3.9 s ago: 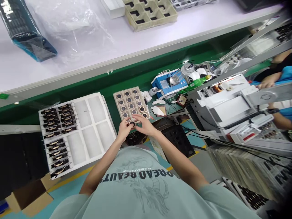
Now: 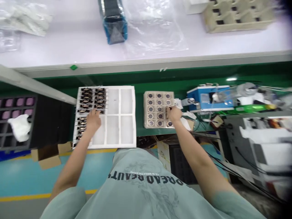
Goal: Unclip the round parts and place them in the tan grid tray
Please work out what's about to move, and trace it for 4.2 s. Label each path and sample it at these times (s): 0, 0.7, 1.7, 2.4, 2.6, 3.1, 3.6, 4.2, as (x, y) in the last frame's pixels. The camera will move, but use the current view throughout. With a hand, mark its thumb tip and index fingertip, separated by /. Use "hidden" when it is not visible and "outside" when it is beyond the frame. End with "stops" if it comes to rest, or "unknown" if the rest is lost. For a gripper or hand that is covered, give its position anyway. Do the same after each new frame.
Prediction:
round gold-rimmed black part: (168, 110) (171, 104) stops
pair of round parts with black binder clips: (99, 112) (102, 105) (179, 139) (176, 129) (177, 131) (185, 146) (194, 152) (194, 158)
left hand: (101, 119)/(102, 113) (110, 110)/(107, 108) (186, 140)/(177, 127) (182, 136)/(175, 130) (182, 134)/(174, 128) (181, 149)/(181, 137) (187, 156)/(191, 143) (189, 164)/(191, 152)
right hand: (169, 108)/(169, 110) (156, 119)/(156, 116) (176, 144)/(177, 140) (165, 142)/(168, 151) (167, 147)/(167, 149) (196, 143)/(186, 142) (207, 149)/(196, 144) (206, 150)/(198, 152)

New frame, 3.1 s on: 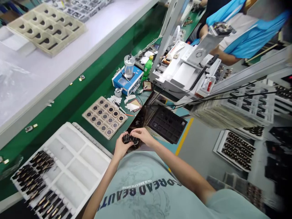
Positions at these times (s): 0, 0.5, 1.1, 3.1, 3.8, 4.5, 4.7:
pair of round parts with black binder clips: (130, 140) (140, 138) (148, 139) hidden hidden hidden hidden
round gold-rimmed black part: hidden hidden hidden (111, 152) (100, 148) (105, 107) (105, 108)
pair of round parts with black binder clips: (47, 165) (47, 165) (47, 165) (47, 165) (47, 165) (46, 174) (47, 175)
left hand: (134, 143)/(129, 133) (141, 143)/(137, 131) (149, 145)/(146, 133) (113, 148)/(113, 147) (99, 145)/(98, 145) (47, 177)/(49, 174) (50, 174)/(50, 173)
right hand: (131, 132)/(131, 135) (140, 128)/(138, 128) (146, 126)/(148, 130) (108, 109)/(108, 106) (103, 133)/(100, 127) (103, 110)/(105, 109) (104, 111)/(106, 109)

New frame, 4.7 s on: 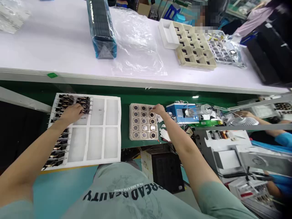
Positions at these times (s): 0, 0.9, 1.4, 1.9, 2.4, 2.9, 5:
pair of round parts with black binder clips: (81, 111) hidden hidden (173, 150) (162, 156) (160, 159) hidden
right hand: (151, 111)/(153, 112) (139, 131)/(137, 134) unknown

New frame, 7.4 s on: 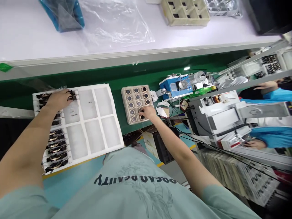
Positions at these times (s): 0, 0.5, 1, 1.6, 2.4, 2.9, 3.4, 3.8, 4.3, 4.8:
pair of round parts with black binder clips: (70, 96) (103, 112) (155, 122) (160, 125) (160, 134) (165, 142) (153, 134) hidden hidden hidden
round gold-rimmed black part: hidden hidden hidden hidden hidden hidden hidden (177, 131) (195, 129) (166, 126)
round gold-rimmed black part: hidden hidden hidden hidden hidden hidden hidden (189, 132) (184, 134) (178, 135)
left hand: (72, 100)/(70, 100) (107, 111)/(105, 111) (162, 123)/(156, 120) (171, 129)/(164, 124) (167, 139)/(161, 129) (171, 149)/(169, 137) (161, 138)/(156, 131) (175, 128)/(171, 127) unknown
right hand: (139, 113)/(142, 110) (140, 115)/(138, 114) (167, 125)/(160, 130) (159, 139)/(156, 141) (175, 131)/(166, 131) (176, 137)/(169, 136) (165, 137)/(165, 130) (176, 133)/(177, 127) (203, 131)/(195, 125) (173, 127)/(164, 121)

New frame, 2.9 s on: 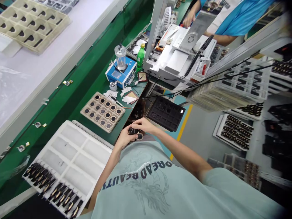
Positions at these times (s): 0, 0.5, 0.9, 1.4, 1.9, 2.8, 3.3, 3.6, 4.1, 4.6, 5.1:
pair of round parts with black binder clips: (136, 133) (128, 132) hidden hidden hidden hidden hidden hidden hidden hidden hidden
round gold-rimmed black part: hidden hidden (143, 113) (152, 101) (123, 122) (106, 117) (106, 117) (104, 114) stops
round gold-rimmed black part: hidden hidden (137, 115) (131, 123) (124, 131) (103, 147) (103, 145) (103, 137) (105, 116) (105, 112) (103, 113)
pair of round parts with black binder clips: (79, 207) (79, 207) (79, 207) (79, 207) (79, 207) (79, 207) (79, 207) (79, 207) (79, 207) (80, 218) (78, 218)
left hand: (139, 136)/(136, 126) (132, 132)/(127, 128) (139, 112)/(137, 114) unknown
right hand: (132, 126)/(131, 128) (135, 128)/(134, 121) (141, 116)/(140, 111) (154, 99)/(150, 98) (124, 121)/(120, 119) (104, 116)/(104, 116) (106, 118)/(105, 117) (105, 139)/(97, 136) (104, 119)/(103, 116) (101, 114)/(104, 111) (103, 116)/(104, 114)

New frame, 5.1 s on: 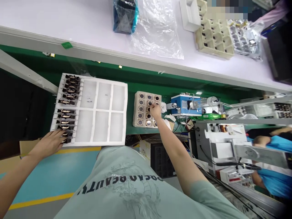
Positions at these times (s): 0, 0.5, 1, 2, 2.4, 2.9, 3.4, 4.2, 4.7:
round gold-rimmed black part: (150, 103) (154, 98) stops
pair of round parts with black binder clips: (63, 139) (121, 127) (174, 131) (170, 135) (174, 137) (172, 138) (171, 134) (175, 154) (169, 145)
left hand: (66, 143)/(66, 140) (124, 131)/(122, 127) (178, 136)/(173, 129) (175, 140)/(172, 135) (178, 142)/(175, 137) (176, 142)/(173, 140) (177, 141)/(171, 133) (174, 159)/(179, 148) (185, 154)/(179, 136)
right hand: (152, 107)/(152, 105) (141, 127)/(134, 126) (182, 139)/(172, 141) (163, 143)/(158, 149) (166, 147)/(160, 151) (164, 148)/(159, 154) unknown

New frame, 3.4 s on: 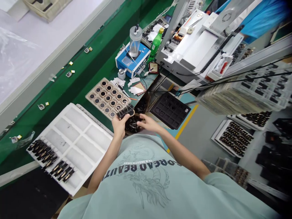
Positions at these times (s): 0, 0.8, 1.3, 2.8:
pair of round parts with black binder clips: (125, 113) (141, 123) (130, 123) hidden
round gold-rimmed black part: hidden hidden (135, 123) (127, 114)
left hand: (130, 114)/(126, 111) (142, 127)/(142, 114) (131, 125)/(126, 111) (119, 115)/(120, 115)

